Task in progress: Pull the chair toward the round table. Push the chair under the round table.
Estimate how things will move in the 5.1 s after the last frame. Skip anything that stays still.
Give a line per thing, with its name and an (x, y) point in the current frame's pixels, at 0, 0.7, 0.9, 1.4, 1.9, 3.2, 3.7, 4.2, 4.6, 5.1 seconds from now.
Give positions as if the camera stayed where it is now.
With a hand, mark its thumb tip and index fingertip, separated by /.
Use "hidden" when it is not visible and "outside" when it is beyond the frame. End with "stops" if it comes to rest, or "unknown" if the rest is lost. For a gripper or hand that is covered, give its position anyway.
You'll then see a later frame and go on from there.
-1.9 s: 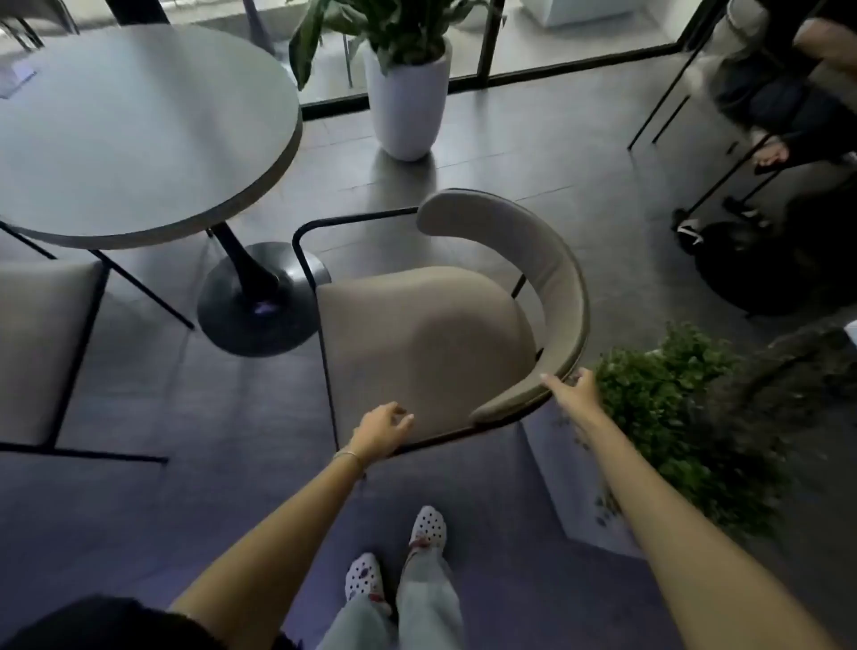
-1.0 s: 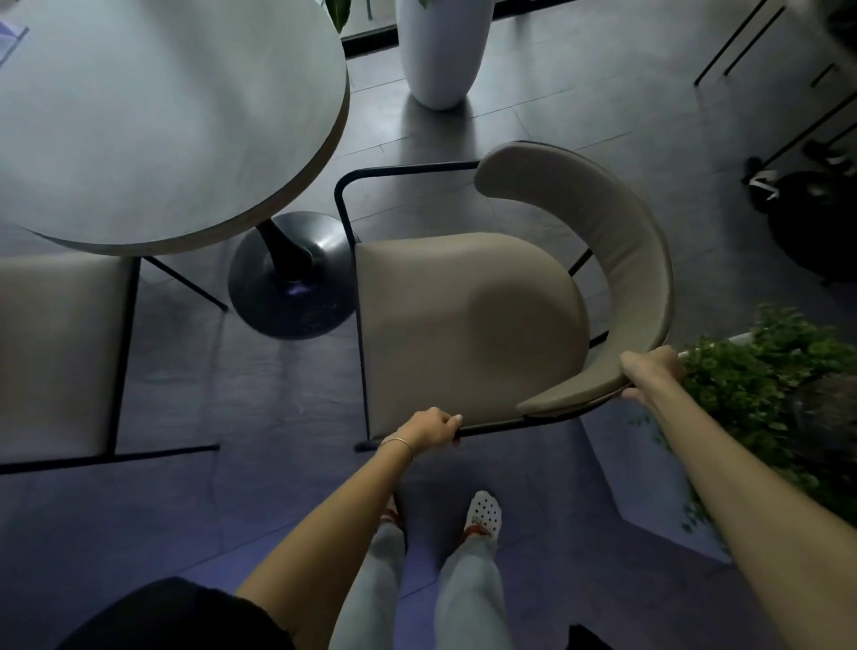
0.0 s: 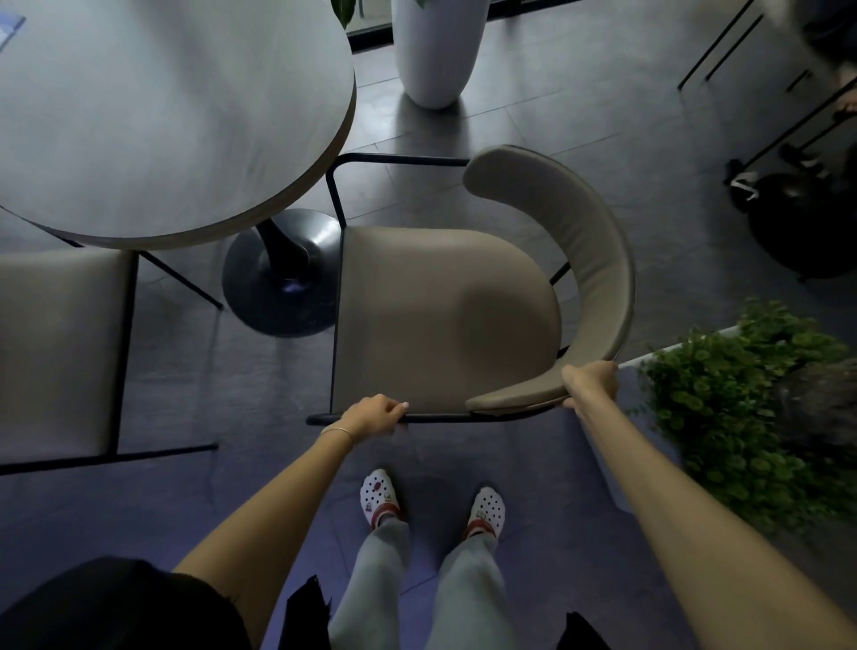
beige padded chair with black metal arms: (469, 306) (274, 320) stops
beige padded chair with black metal arms: (56, 355) (56, 355) (56, 355) (56, 355) (56, 355) (56, 355) (56, 355) (60, 361) (73, 365) (112, 385)
left hand: (406, 403)/(396, 432) (309, 384)/(288, 341) (245, 399)/(213, 350) outside outside outside outside outside outside outside
right hand: (565, 374)/(596, 371) (388, 344)/(428, 289) (303, 354)/(339, 281) outside outside outside outside outside outside outside

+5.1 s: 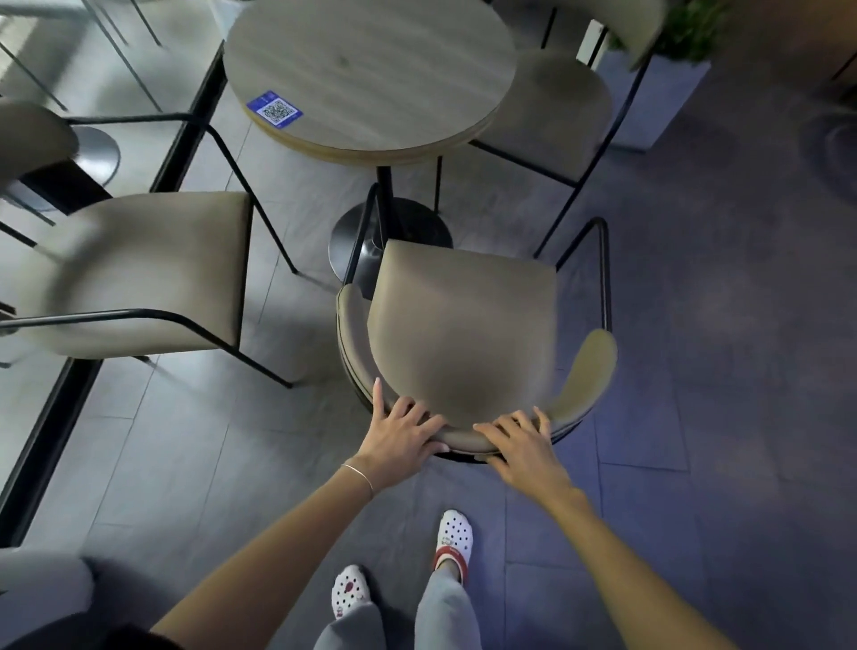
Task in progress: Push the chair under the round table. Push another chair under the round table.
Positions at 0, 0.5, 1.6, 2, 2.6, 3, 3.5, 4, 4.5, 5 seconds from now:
beige padded chair with black metal arms: (462, 342) (487, 316) (478, 310) stops
beige padded chair with black metal arms: (127, 268) (127, 268) (127, 268) (127, 268) (127, 268) (127, 268) (86, 252) (68, 237) (95, 197) (50, 173)
left hand: (437, 451)/(426, 440) (538, 407)/(524, 390) (275, 339)/(276, 311) outside outside outside outside outside outside (1, 162)/(3, 119)
right hand: (496, 484)/(485, 442) (567, 408)/(558, 384) (298, 334)/(313, 295) (54, 343)/(86, 301) outside outside outside outside outside/(12, 232) outside/(61, 215)

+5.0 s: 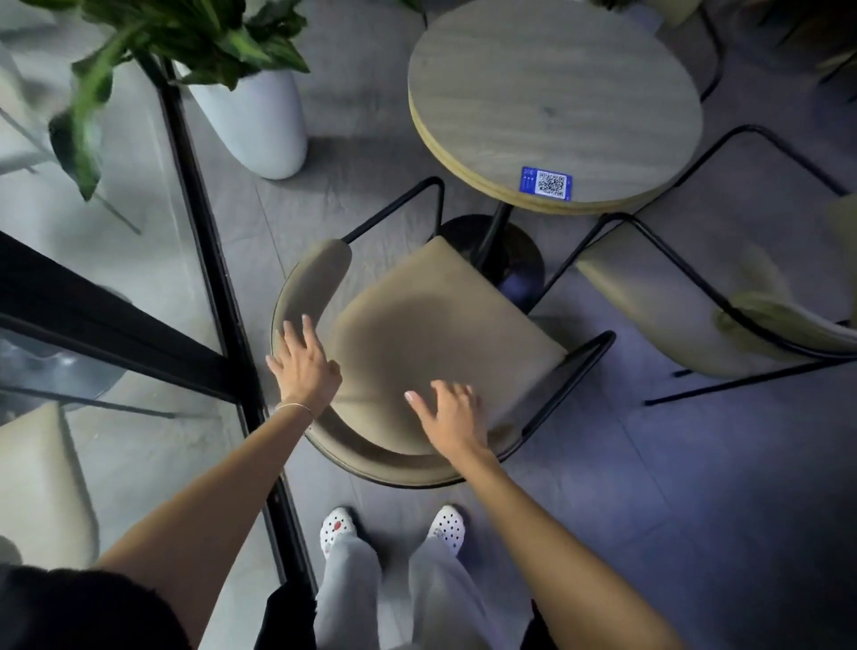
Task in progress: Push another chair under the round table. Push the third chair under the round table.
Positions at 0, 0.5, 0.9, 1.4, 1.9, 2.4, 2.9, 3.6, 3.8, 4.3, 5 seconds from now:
beige padded chair with black metal arms: (422, 348) (407, 344) (414, 345) (440, 345) (472, 340) stops
left hand: (331, 364)/(300, 317) (318, 287)/(331, 245) (331, 265)/(336, 240) (346, 291)/(339, 260) (382, 295)/(371, 269) (388, 292)/(375, 268) (494, 293)/(480, 246) (744, 309)/(708, 269) (786, 306)/(744, 271) (803, 284)/(752, 265) (763, 301)/(735, 294)
right hand: (409, 390)/(434, 385) (485, 427)/(526, 419) (497, 428)/(543, 423) (544, 389)/(591, 372) (590, 356)/(628, 333) (595, 350)/(633, 325) (630, 322)/(669, 303) outside outside outside outside

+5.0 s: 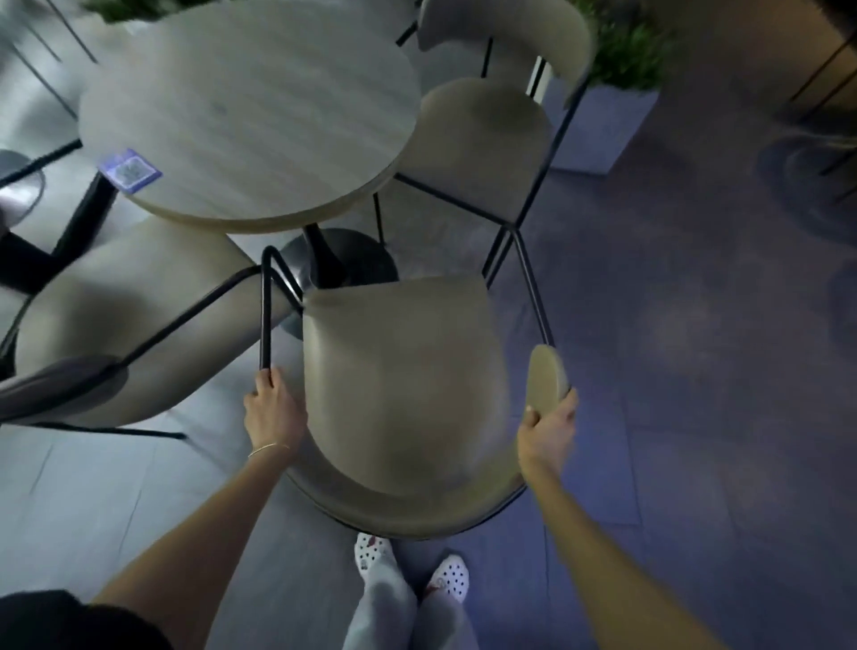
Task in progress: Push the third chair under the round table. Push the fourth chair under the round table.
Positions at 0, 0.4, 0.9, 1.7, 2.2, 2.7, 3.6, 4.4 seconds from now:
beige padded chair with black metal arms: (408, 395) (420, 386) (453, 351) (460, 327) (450, 307) stops
left hand: (287, 400)/(272, 378) (304, 400)/(292, 377) (384, 385)/(357, 366) (408, 356)/(385, 350) (438, 324)/(393, 306) (582, 121)/(538, 106) (591, 29)/(556, 31) (555, 65)/(541, 90)
right hand: (535, 409)/(575, 390) (552, 391)/(583, 371) (589, 305)/(610, 280) (586, 263)/(601, 237) (578, 240)/(599, 207) (669, 105)/(682, 73) outside outside

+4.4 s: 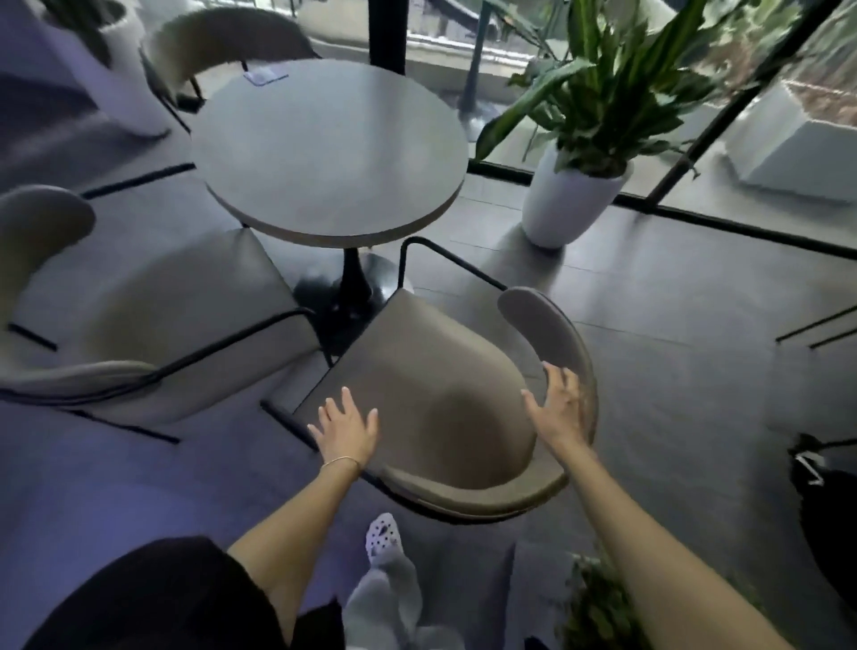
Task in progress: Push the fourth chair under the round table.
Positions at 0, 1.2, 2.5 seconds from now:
beige padded chair with black metal arms: (442, 395) (464, 401) (460, 382)
left hand: (372, 409)/(340, 389) (359, 400)/(325, 372) (361, 357)/(337, 335)
right hand: (525, 390)/(548, 364) (563, 312)/(554, 291) (554, 333)/(564, 296)

